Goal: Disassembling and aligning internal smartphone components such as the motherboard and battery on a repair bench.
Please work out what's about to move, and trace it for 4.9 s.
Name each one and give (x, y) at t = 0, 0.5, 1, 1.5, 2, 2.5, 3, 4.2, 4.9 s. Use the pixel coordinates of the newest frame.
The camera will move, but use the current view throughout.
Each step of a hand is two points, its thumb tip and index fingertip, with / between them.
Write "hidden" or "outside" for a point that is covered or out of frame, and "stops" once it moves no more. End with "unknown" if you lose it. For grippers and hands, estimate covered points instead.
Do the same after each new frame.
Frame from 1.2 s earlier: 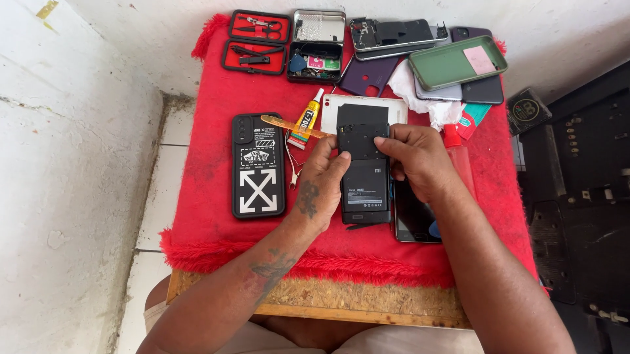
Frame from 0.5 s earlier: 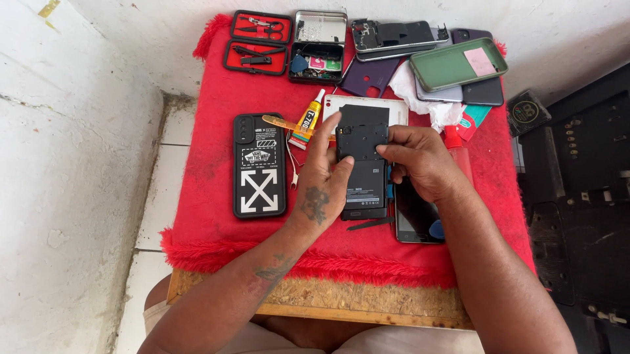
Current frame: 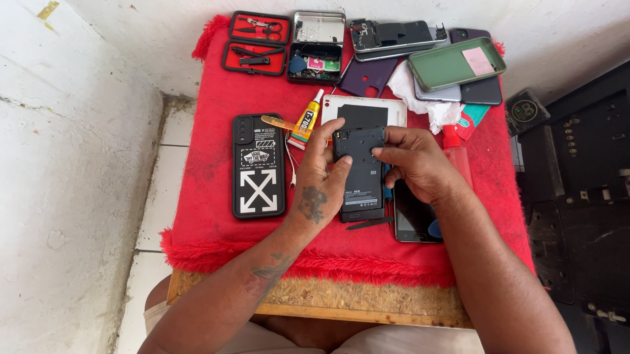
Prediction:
black opened smartphone with battery: (360, 174) (355, 184) (353, 187) (359, 190) (359, 187) (363, 181) (359, 181) (344, 163) (365, 150)
black motherboard cover plate: (358, 145) (359, 155) (356, 157) (359, 160) (359, 158) (363, 153) (358, 152) (342, 130) (362, 117)
left hand: (341, 156)/(340, 117) (349, 154)/(345, 126) (350, 154)/(344, 151) (345, 150)/(342, 156) (347, 154)/(344, 158) (351, 157)/(342, 124) (340, 153)/(339, 135) (325, 137)/(318, 148) (333, 137)/(335, 140)
right hand: (369, 153)/(361, 145) (366, 159)/(358, 151) (363, 160)/(356, 154) (366, 150)/(365, 153) (361, 160)/(360, 158) (363, 155)/(364, 157) (369, 151)/(364, 150) (364, 149)/(360, 145) (385, 135)/(382, 134)

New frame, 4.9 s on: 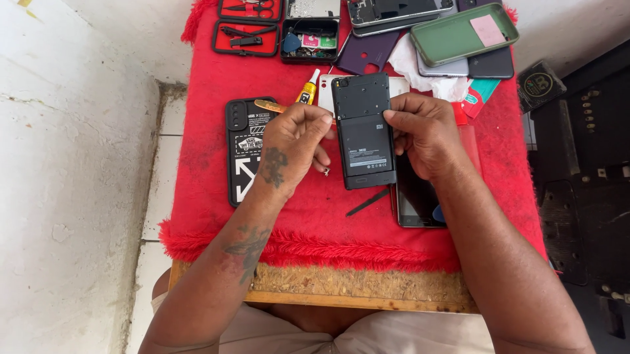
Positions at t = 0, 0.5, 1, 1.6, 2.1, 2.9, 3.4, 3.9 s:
black opened smartphone with battery: (364, 131) (368, 127) (366, 130) (363, 134) (363, 134) (359, 141) stops
black motherboard cover plate: (360, 95) (365, 93) (362, 96) (359, 100) (358, 100) (358, 109) (364, 114) (380, 111)
small silver metal part: (326, 171) (325, 172) (328, 159) (332, 141) (324, 150) hidden hidden hidden
left hand: (329, 118)/(331, 121) (316, 175)/(327, 160) (322, 161)/(326, 163) (327, 135)/(331, 142) (328, 132)/(329, 136) (345, 145)/(345, 121) stops
right hand: (386, 114)/(382, 113) (389, 111)/(386, 112) (386, 114)/(384, 114) (383, 117)/(380, 119) (383, 117)/(382, 118) (374, 129)/(383, 75) (372, 128)/(379, 93) (391, 113)/(399, 105)

